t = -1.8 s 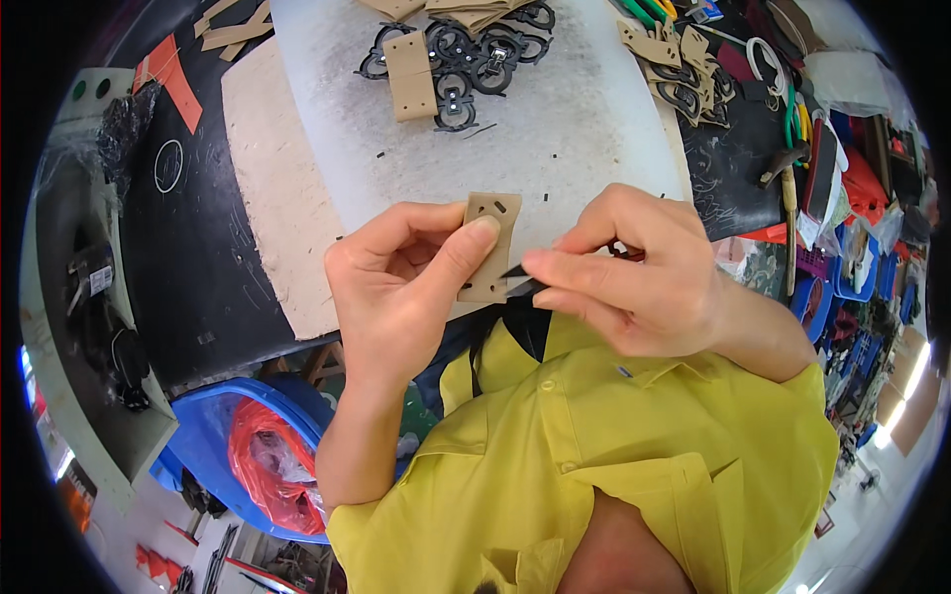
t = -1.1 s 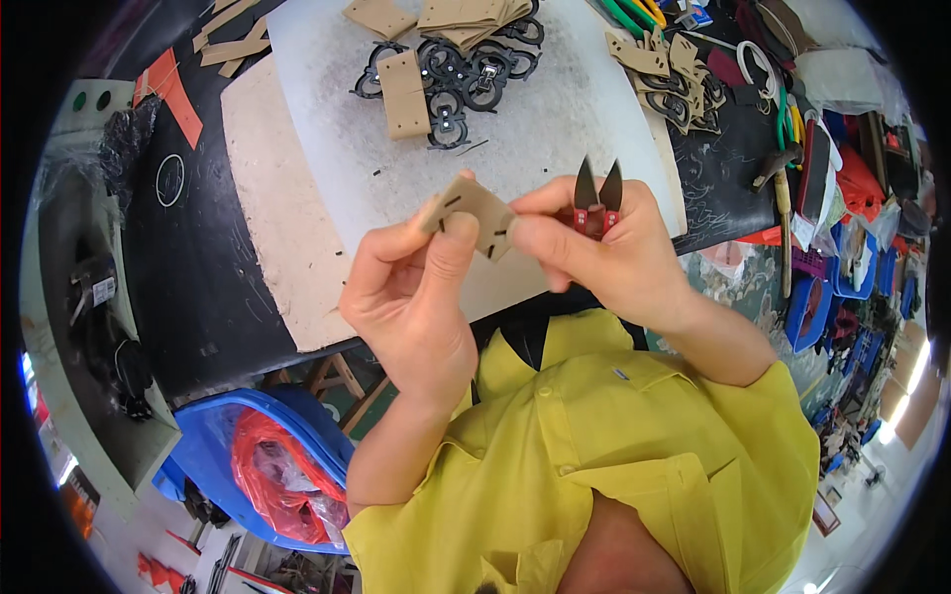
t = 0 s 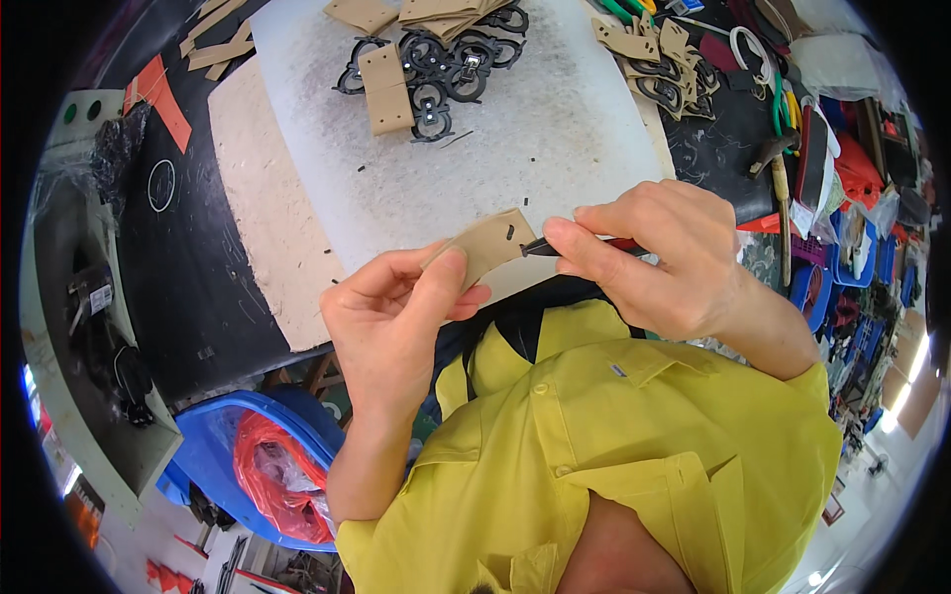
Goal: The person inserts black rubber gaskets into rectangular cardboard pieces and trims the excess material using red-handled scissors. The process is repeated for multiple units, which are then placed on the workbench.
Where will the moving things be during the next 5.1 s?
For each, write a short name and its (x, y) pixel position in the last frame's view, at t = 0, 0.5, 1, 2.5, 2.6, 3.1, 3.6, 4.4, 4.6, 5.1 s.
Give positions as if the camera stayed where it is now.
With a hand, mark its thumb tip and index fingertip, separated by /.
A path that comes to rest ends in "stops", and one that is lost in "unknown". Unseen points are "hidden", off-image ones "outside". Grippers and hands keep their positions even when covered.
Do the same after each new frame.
red-handled thread snips: (587, 247) (599, 202) (558, 249) (600, 183) (598, 178) (602, 193) (714, 56) (562, 278) (560, 292) (610, 176)
tan piece with black double ring: (484, 247) (470, 213) (503, 219) (500, 250) (500, 241) (540, 257) (647, 64) stops
black double-ring gasket: hidden hidden hidden hidden hidden hidden hidden (477, 224) (480, 236) (493, 206)
left hand: (446, 253)/(455, 247) (435, 239)/(437, 218) (442, 241)/(470, 219) (437, 240)/(466, 237) (434, 229)/(468, 226) (511, 266)/(521, 244) (486, 95)/(480, 64) (466, 229)/(456, 205) (457, 234)/(448, 215) (477, 217)/(460, 181)
right hand: (580, 262)/(569, 231) (579, 209)/(581, 183) (533, 275)/(537, 240) (548, 207)/(518, 223) (545, 194)/(519, 218) (541, 205)/(549, 235) (679, 39)/(689, 33) (532, 252)/(521, 217) (545, 262)/(529, 228) (546, 198)/(548, 175)

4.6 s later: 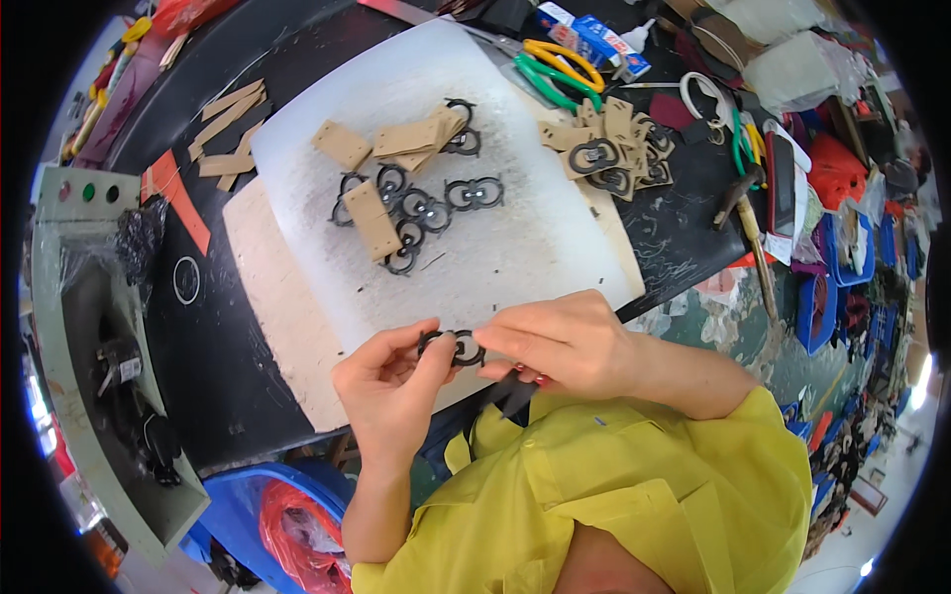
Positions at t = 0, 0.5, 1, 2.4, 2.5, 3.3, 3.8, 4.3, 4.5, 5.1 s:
red-handled thread snips: (523, 382) (553, 282) (522, 371) (467, 366) (477, 379) (546, 335) (565, 342) (563, 358) (555, 321) (554, 392)
black double-ring gasket: (452, 347) (458, 324) (443, 335) (401, 353) (401, 353) (464, 359) (487, 370) (483, 374) (478, 375) (454, 372)
tan rectangular piece: (370, 220) (370, 220) (370, 220) (390, 254) (403, 264) (464, 325) (487, 348) (480, 349) (487, 349) (482, 336)
left hand: (439, 342)/(431, 326) (451, 329)/(436, 300) (441, 334)/(421, 315) (371, 297)/(367, 270) (382, 307)/(380, 281) (416, 345)/(426, 316) (480, 381)/(459, 331) (461, 364)/(468, 343) (487, 385)/(473, 352) (448, 365)/(437, 330)
right hand: (513, 356)/(489, 336) (502, 310)/(502, 289) (512, 345)/(496, 322) (464, 347)/(436, 344) (472, 353)/(444, 352) (503, 347)/(481, 341) (510, 376)/(511, 310) (503, 376)/(514, 347) (504, 370)/(517, 334) (494, 381)/(503, 365)

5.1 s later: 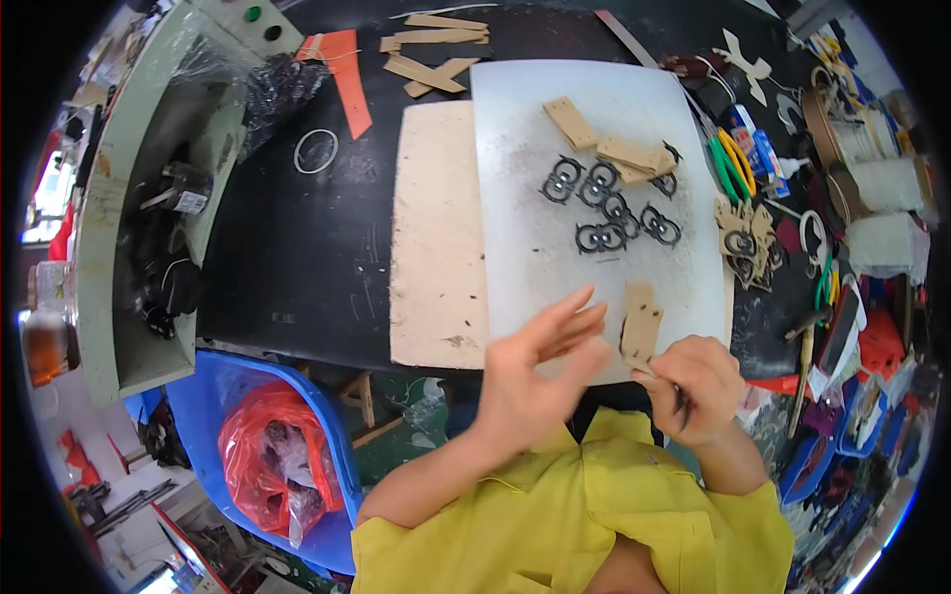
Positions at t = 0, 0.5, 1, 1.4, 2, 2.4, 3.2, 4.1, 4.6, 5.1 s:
red-handled thread snips: (681, 401) (680, 324) (671, 368) (660, 370) (657, 371) (642, 355) (657, 322) (660, 339) (648, 337) (647, 348)
black double-ring gasket: (612, 353) (594, 345) hidden hidden hidden hidden hidden (597, 306) (605, 314) (618, 303)
tan rectangular piece: (640, 336) (596, 361) (600, 366) (595, 385) (576, 391) (574, 361) (578, 318) (585, 322) (602, 325) (613, 306)
left hand: (599, 348)/(600, 315) (588, 363)/(588, 339) (605, 374)/(608, 334) (606, 380)/(601, 357) (587, 371)/(586, 364) (572, 343)/(572, 334) (564, 308)/(560, 303) (571, 323)/(570, 307) (590, 338)/(582, 312) (579, 314)/(596, 289)
right hand: (633, 377)/(649, 365) (636, 332)/(639, 333) (629, 346)/(637, 349) (623, 361)/(631, 354) (650, 380)/(640, 363) (638, 371)/(628, 351) (613, 344)/(607, 326) (649, 351)/(657, 313) (652, 359)/(656, 331) (633, 357)/(645, 333)

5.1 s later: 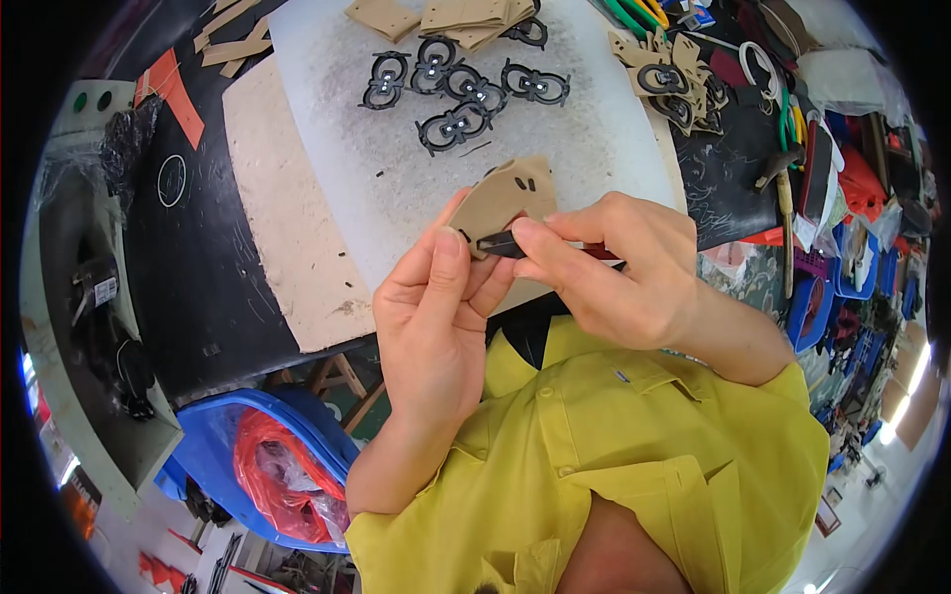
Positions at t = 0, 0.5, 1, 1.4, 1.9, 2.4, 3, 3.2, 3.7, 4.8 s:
red-handled thread snips: (557, 248) (562, 247) (545, 255) (603, 250) (621, 195) (742, 73) (602, 38) (562, 104) (641, 163) (603, 246)
black double-ring gasket: (496, 201) (508, 181) (524, 208) (488, 218) (520, 242) (680, 80) (668, 78) stops
tan rectangular piece: (498, 205) (515, 209) (533, 226) (488, 233) (527, 237) (674, 82) (664, 79) stops
stack of tan rectangular pieces: (468, 16) (468, 16) (468, 16) (468, 16) (468, 16) (468, 16) (425, 50) (456, 247) hidden (441, 244)
black double-ring gasket: (535, 85) (535, 85) (535, 85) (535, 85) (535, 85) (535, 85) (535, 85) (536, 80) (519, 191) (485, 279)
left hand: (443, 235)/(469, 191) (458, 239)/(487, 193) (483, 256)/(490, 203) (466, 256)/(451, 200) (464, 241)/(494, 234) (481, 86)/(468, 60) (410, 97)/(427, 26) (451, 263)/(452, 202) (512, 203)/(496, 159) (481, 272)/(454, 260)
right hand: (546, 262)/(544, 231) (540, 270)/(550, 235) (559, 262)/(565, 245) (558, 267)/(552, 255) (570, 210)/(562, 232) (698, 65)/(689, 81) (576, 45)/(574, 31) (568, 104)/(555, 80) (557, 195)/(553, 168) (535, 284)/(540, 263)

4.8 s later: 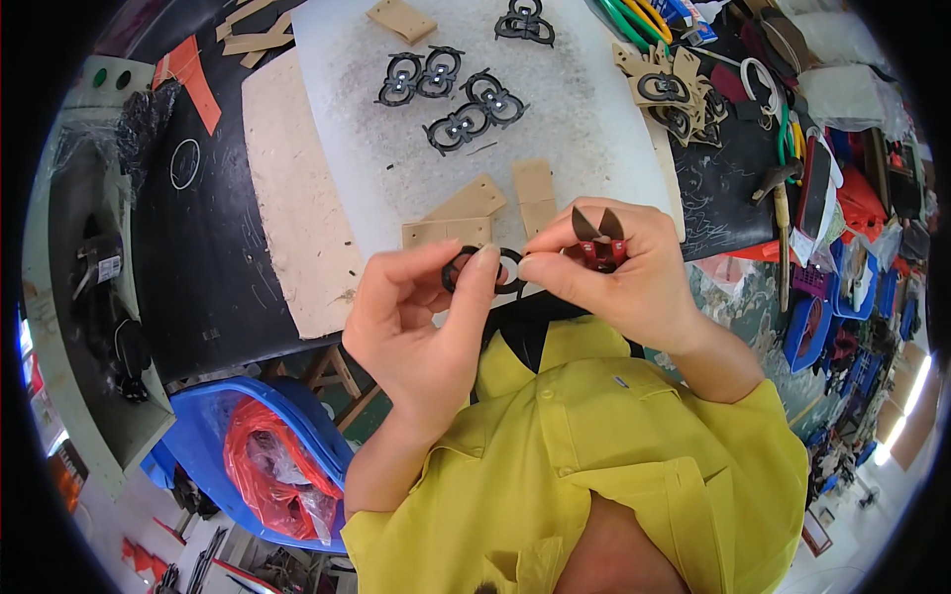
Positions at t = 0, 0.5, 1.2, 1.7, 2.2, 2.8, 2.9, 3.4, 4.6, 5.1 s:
red-handled thread snips: (599, 244) (555, 371) (645, 220) (638, 200) (615, 200) (543, 295) (577, 265) (562, 213) (577, 256) (569, 240)
stack of tan rectangular pieces: (446, 233) (446, 233) (446, 233) (389, 156) (386, 138) stops
black double-ring gasket: (484, 270) (478, 301) (554, 201) (544, 195) (526, 194) (470, 278) (483, 275) (498, 251) (502, 270) (499, 276)
tan rectangular piece: (470, 200) (470, 200) (470, 200) (470, 200) (463, 197) (470, 228) (473, 229) (476, 221) (490, 248) (493, 262)
left hand: (481, 263)/(456, 251) (478, 299)/(457, 288) (404, 212)/(411, 192) (355, 152)/(345, 155) (451, 230)/(437, 217) (420, 252)/(429, 219) (424, 259)/(433, 224) (440, 261)/(448, 236) (468, 265)/(464, 252) (487, 297)/(473, 247)
right hand: (532, 278)/(538, 258) (536, 322)/(523, 306) (579, 211)/(573, 191) (569, 202)/(561, 187) (547, 207)/(543, 187) (531, 277)/(494, 268) (528, 269)/(502, 256) (514, 244)/(504, 232) (506, 276)/(528, 250) (508, 276)/(520, 250)

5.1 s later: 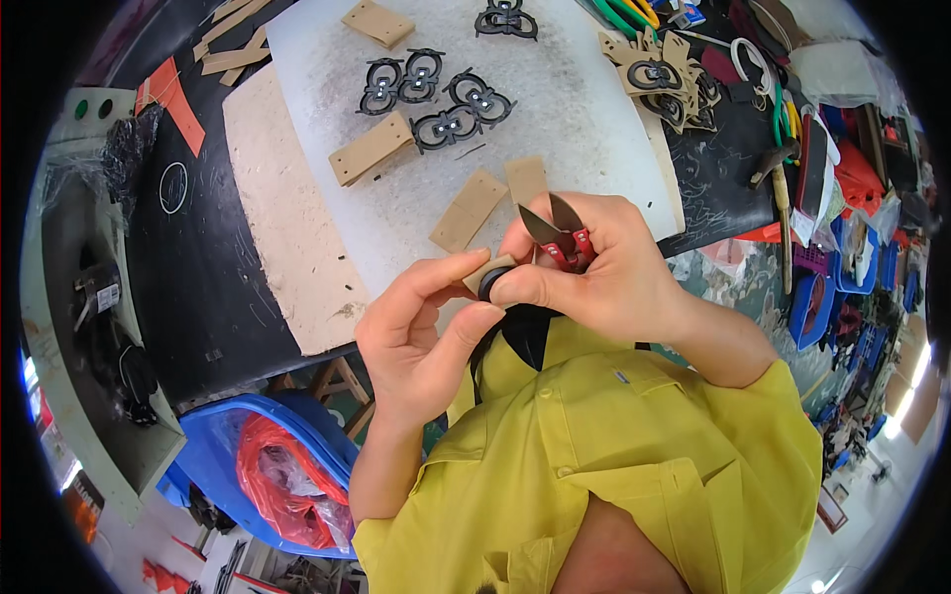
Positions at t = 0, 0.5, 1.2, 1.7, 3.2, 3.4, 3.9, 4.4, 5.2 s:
red-handled thread snips: (565, 242) (573, 219) (599, 245) (595, 236) (572, 254) (539, 272) (552, 285) (560, 290) (560, 262)
black double-ring gasket: (495, 284) (467, 252) (491, 243) (494, 233) hidden hidden hidden hidden (502, 249)
tan rectangular piece: (486, 275) (474, 252) (489, 267) (494, 262) (485, 304) (497, 305) (478, 268) (501, 277) (498, 264)
left hand: (484, 305)/(466, 255) (462, 279)/(415, 209) (464, 291)/(460, 244) (489, 283)/(475, 250) (481, 288)/(477, 278) (494, 293)/(484, 274) (470, 256)/(466, 239) (494, 261)/(487, 246) (467, 274)/(464, 239)
right hand: (504, 284)/(515, 256) (511, 267)/(507, 253) (528, 264)/(514, 229) (528, 240)/(517, 228) (569, 269)/(546, 250) (576, 271)/(557, 256) (539, 303)/(527, 290) (554, 308)/(551, 302) (529, 267)/(513, 223)

